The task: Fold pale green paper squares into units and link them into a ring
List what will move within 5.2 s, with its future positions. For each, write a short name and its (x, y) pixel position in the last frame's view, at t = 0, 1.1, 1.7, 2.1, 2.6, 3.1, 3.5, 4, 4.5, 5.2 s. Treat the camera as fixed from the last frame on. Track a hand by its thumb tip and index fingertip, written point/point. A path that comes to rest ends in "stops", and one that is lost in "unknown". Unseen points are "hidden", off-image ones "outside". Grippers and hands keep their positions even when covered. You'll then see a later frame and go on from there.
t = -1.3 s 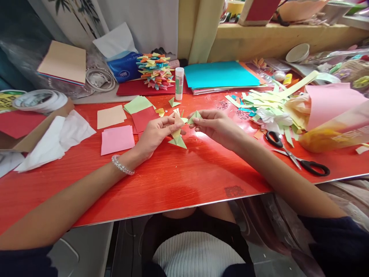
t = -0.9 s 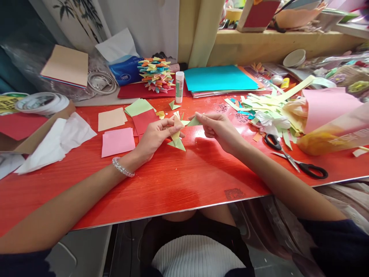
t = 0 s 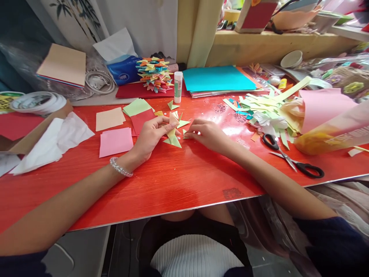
chain of linked origami units: (172, 136) (173, 139) (175, 137) (176, 134) (173, 128) (171, 128) (170, 129) (170, 131) (175, 143) (174, 146)
pale green folded paper unit: (186, 133) (189, 120) (194, 119) (194, 118) (193, 126) (191, 129) (193, 133) (191, 129) (193, 124) (191, 129)
left hand: (179, 122)/(179, 124) (181, 126)/(180, 128) (182, 124)/(181, 126) (183, 126)/(180, 126) (181, 129)/(181, 126) (180, 129)/(181, 128) (179, 130)/(181, 129) (182, 131)/(182, 131) (185, 130)/(185, 132) (185, 130)/(185, 137)
right hand: (185, 135)/(187, 139) (193, 121)/(190, 120) (187, 122)/(194, 119) (188, 123)/(189, 121) (189, 128)/(185, 128) (189, 130)/(182, 132) (191, 132)/(185, 134) (188, 130)/(186, 131) (184, 126)/(190, 133) (181, 129)/(186, 138)

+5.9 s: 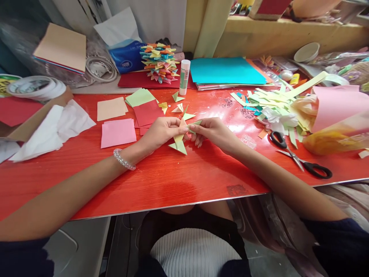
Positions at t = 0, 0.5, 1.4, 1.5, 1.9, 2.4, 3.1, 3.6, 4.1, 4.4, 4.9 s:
chain of linked origami units: (179, 142) (179, 144) (181, 149) (181, 148) (181, 149) (183, 145) (184, 138) (184, 139) (183, 138) (182, 137) (181, 135)
pale green folded paper unit: (196, 125) (195, 129) (200, 138) (200, 137) (200, 137) (194, 127) (188, 120) (188, 120) (186, 117) (185, 118) (183, 114)
yellow folded paper unit: (163, 106) (163, 106) (163, 106) (163, 106) (164, 104) (205, 110) (197, 117) (198, 127) (200, 132) (202, 111) (202, 108)
left hand: (195, 129)/(189, 133) (195, 133)/(186, 137) (199, 135)/(187, 142) (200, 135)/(188, 142) (200, 136)/(188, 142) (195, 132)/(191, 126) (188, 114)/(187, 119) (190, 126)/(186, 117) (189, 123)/(185, 117) (188, 123)/(184, 117) (186, 115)/(185, 117)
right hand: (186, 126)/(191, 138) (184, 127)/(193, 141) (193, 107)/(194, 115) (186, 104)/(183, 108) (170, 102)/(165, 105) (210, 107)/(204, 106) (194, 121)/(194, 116) (195, 122)/(200, 123) (194, 129)/(201, 127) (195, 116)/(197, 117) (194, 112)/(195, 112)

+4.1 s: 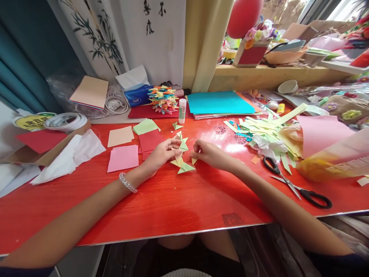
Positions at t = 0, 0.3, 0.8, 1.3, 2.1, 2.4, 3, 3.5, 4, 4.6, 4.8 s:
chain of linked origami units: (180, 162) (180, 162) (178, 161) (180, 161) (189, 159) (182, 153) stops
pale green folded paper unit: (183, 145) (182, 145) (180, 142) (181, 145) (180, 149) stops
yellow folded paper unit: (194, 159) (193, 143) (192, 142) (194, 142) (197, 141) (193, 148) (190, 152) (189, 157) (187, 153) stops
left hand: (185, 150)/(182, 144) (184, 150)/(182, 144) (182, 144)/(182, 145) (182, 145)/(182, 144) (184, 154)/(183, 148) stops
right hand: (190, 154)/(197, 153) (190, 144)/(192, 145) (188, 142)/(189, 141) (187, 145)/(192, 144) (192, 145)/(194, 146) (190, 152)/(188, 150) (189, 154)/(185, 154) (190, 157)/(182, 157) (188, 155)/(183, 154) (190, 153)/(185, 152) (191, 152)/(186, 151)

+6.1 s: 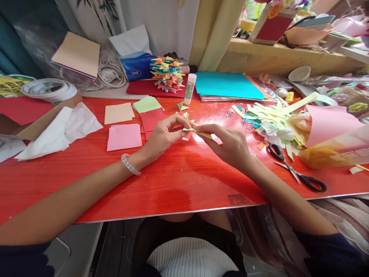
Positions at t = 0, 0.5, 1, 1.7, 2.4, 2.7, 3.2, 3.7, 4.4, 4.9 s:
chain of linked origami units: (190, 132) (189, 131) (190, 132) (190, 132) (194, 140) (190, 148) (189, 148) (185, 151) (188, 141) (187, 143)
pale green folded paper unit: (188, 130) (187, 129) (188, 131) (188, 131) (189, 130) (191, 130) (191, 129) (190, 132) (194, 124) (197, 128)
yellow folded paper unit: (204, 135) (206, 135) (205, 135) (205, 133) (206, 129) (207, 127) (206, 126) (201, 132) (207, 123) (204, 134)
left hand: (192, 130)/(191, 129) (191, 131)/(190, 129) (192, 131)/(191, 130) (193, 132)/(191, 130) (194, 131)/(196, 123) (190, 120)/(193, 116) (195, 129)/(192, 136) (193, 133)/(189, 140) (192, 125)/(189, 131) (194, 129)/(192, 135)
right hand: (204, 134)/(198, 134) (204, 134)/(196, 135) (204, 134)/(196, 135) (202, 134)/(196, 133) (196, 132)/(200, 137) (199, 127)/(205, 137) (197, 129)/(202, 137) (196, 133)/(199, 139) (201, 126)/(202, 128) (200, 127)/(197, 131)

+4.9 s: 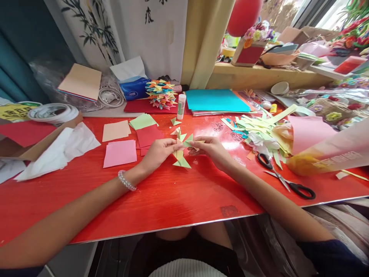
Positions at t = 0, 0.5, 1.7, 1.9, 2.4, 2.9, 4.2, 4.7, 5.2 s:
chain of linked origami units: (179, 156) (178, 161) (176, 157) (175, 158) (174, 165) (166, 149) (172, 150) (174, 160) (174, 163)
pale green folded paper unit: (187, 142) (189, 150) (182, 140) (182, 141) (181, 146) (166, 130) (171, 133) (169, 144) (168, 146)
yellow folded paper unit: (194, 147) (196, 155) (192, 142) (189, 144) (188, 148) (173, 128) (178, 129) (175, 139) (175, 141)
peach folded paper unit: (176, 132) (176, 132) (176, 132) (176, 132) (176, 132) hidden (188, 129) (193, 137) (189, 141)
left hand: (185, 143)/(184, 148) (186, 148)/(184, 153) (185, 142)/(183, 143) (184, 142)/(184, 139) (186, 147)/(186, 144) (168, 129)/(167, 128) (177, 133)/(173, 132) (179, 142)/(176, 139) (178, 144)/(175, 142)
right hand: (190, 141)/(188, 145) (186, 147)/(189, 152) (196, 130)/(191, 138) (192, 137)/(191, 143) (189, 141)/(188, 143) (181, 136)/(177, 136) (185, 132)/(189, 127) (189, 143)/(186, 138) (186, 143)/(181, 143)

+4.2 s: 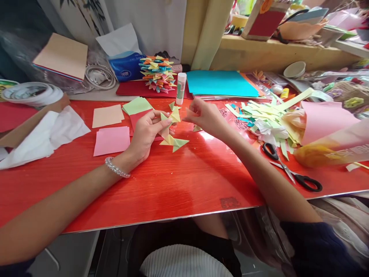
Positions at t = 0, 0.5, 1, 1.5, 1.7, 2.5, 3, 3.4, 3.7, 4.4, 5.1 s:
chain of linked origami units: (169, 138) (171, 150) (170, 152) (171, 154) (170, 152) (169, 153) (169, 152) (168, 152) stops
pale green folded paper unit: (167, 119) (165, 132) (164, 133) (163, 133) (161, 134) stops
yellow folded paper unit: (175, 115) (172, 126) (172, 128) stops
peach folded paper unit: (187, 115) (191, 122) (187, 128) (190, 126) (193, 124) (190, 131) stops
left hand: (174, 119)/(170, 117) (176, 129)/(174, 126) (175, 131)/(172, 130) (174, 130)/(171, 130) (172, 129)/(170, 128) (172, 131)/(171, 130) stops
right hand: (184, 119)/(188, 113) (188, 130)/(185, 124) (184, 130)/(179, 130) (183, 127)/(184, 135) (184, 126)/(188, 134) (183, 131)/(181, 132) stops

